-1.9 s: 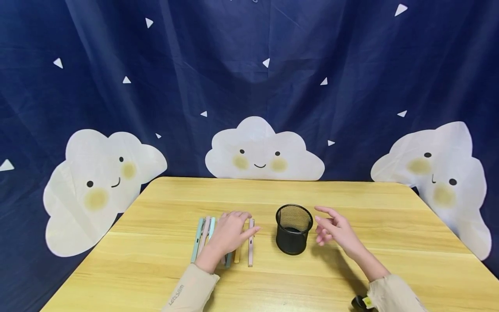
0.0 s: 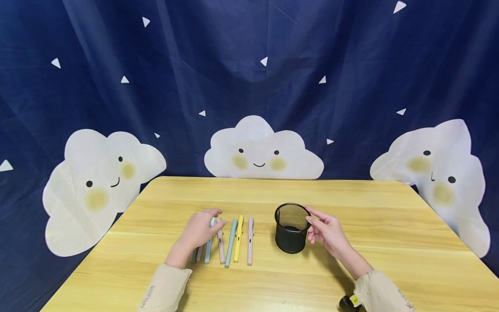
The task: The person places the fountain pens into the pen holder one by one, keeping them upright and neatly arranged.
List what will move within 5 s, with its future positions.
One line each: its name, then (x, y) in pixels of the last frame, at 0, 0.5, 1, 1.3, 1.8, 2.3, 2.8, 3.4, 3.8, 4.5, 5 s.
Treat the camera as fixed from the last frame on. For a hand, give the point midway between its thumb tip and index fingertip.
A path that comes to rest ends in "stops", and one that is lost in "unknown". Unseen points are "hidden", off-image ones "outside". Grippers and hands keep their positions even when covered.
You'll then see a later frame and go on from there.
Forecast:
teal green fountain pen: (195, 250) (195, 250) (195, 250) (195, 250) (195, 250) (195, 250) (194, 242) (193, 241) (191, 242) (187, 239) (189, 233)
left hand: (223, 219) (214, 219) (207, 218) (203, 220) (197, 223) (196, 223) (198, 227) (198, 229) (198, 229) (194, 225) (196, 218)

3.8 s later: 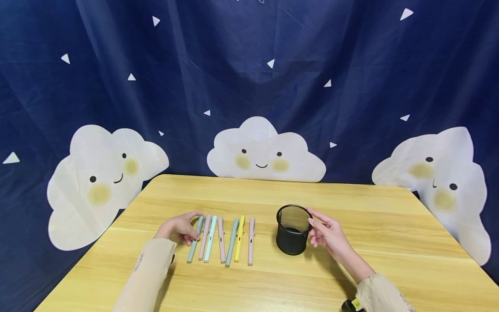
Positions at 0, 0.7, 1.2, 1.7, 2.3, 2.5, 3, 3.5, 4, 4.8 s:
teal green fountain pen: (195, 239) (191, 236) (193, 231) (200, 224) (206, 224) (209, 223) (219, 221) (227, 218) (235, 216) (244, 213)
left hand: (200, 228) (196, 224) (197, 217) (202, 209) (207, 208) (210, 207) (219, 205) (227, 203) (234, 200) (243, 197)

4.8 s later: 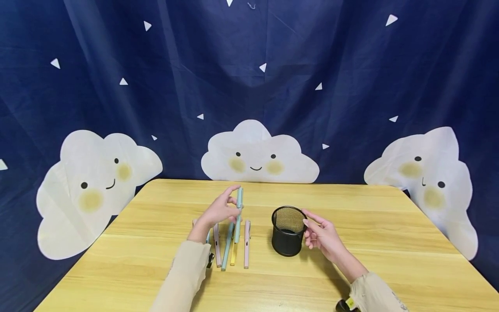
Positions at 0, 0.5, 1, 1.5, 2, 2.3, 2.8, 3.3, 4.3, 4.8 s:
teal green fountain pen: (239, 215) (245, 213) (252, 210) (259, 208) (264, 203) (267, 202) (274, 201) (280, 202) (284, 208) (285, 213)
left hand: (238, 199) (246, 196) (252, 194) (260, 191) (264, 186) (267, 184) (272, 183) (278, 183) (284, 192) (284, 194)

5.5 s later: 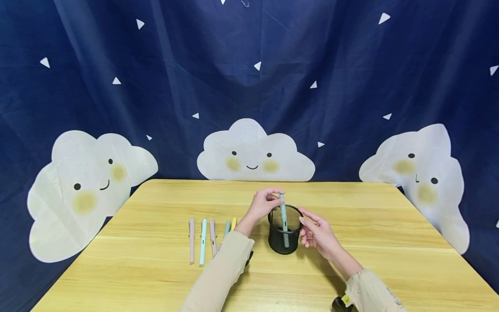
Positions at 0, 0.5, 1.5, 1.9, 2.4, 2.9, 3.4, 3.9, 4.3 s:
left hand: (284, 198) (284, 200) (277, 199) (274, 199) (269, 199) (261, 201) (254, 201) (242, 200) (234, 200)

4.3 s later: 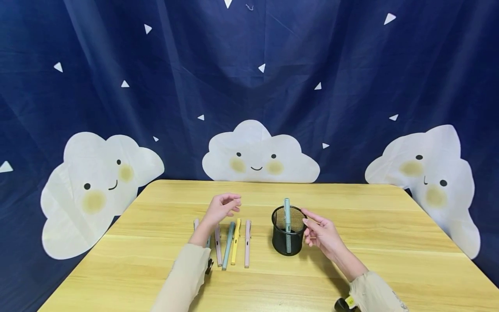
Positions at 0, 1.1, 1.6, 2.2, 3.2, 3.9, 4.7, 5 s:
pale pink fountain pen: (196, 226) (196, 226) (196, 226) (196, 226) (196, 226) (197, 242) (192, 240) (191, 238)
left hand: (238, 200) (215, 202) (204, 204) (199, 210) (194, 227) stops

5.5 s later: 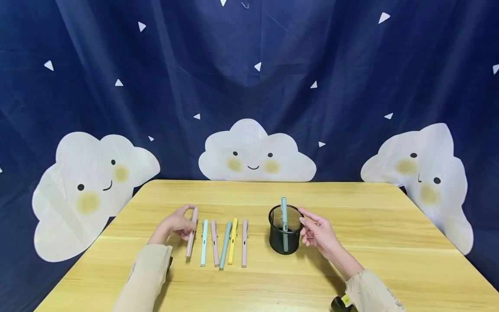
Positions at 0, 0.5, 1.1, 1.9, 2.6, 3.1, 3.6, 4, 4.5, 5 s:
pale pink fountain pen: (192, 232) (202, 223) (215, 215) (234, 210) (247, 207) (255, 206) (260, 202) (261, 199) (265, 196) (270, 194)
left hand: (194, 220) (203, 209) (218, 201) (237, 193) (248, 189) (259, 190) (261, 183) (261, 180) (266, 178) (266, 175)

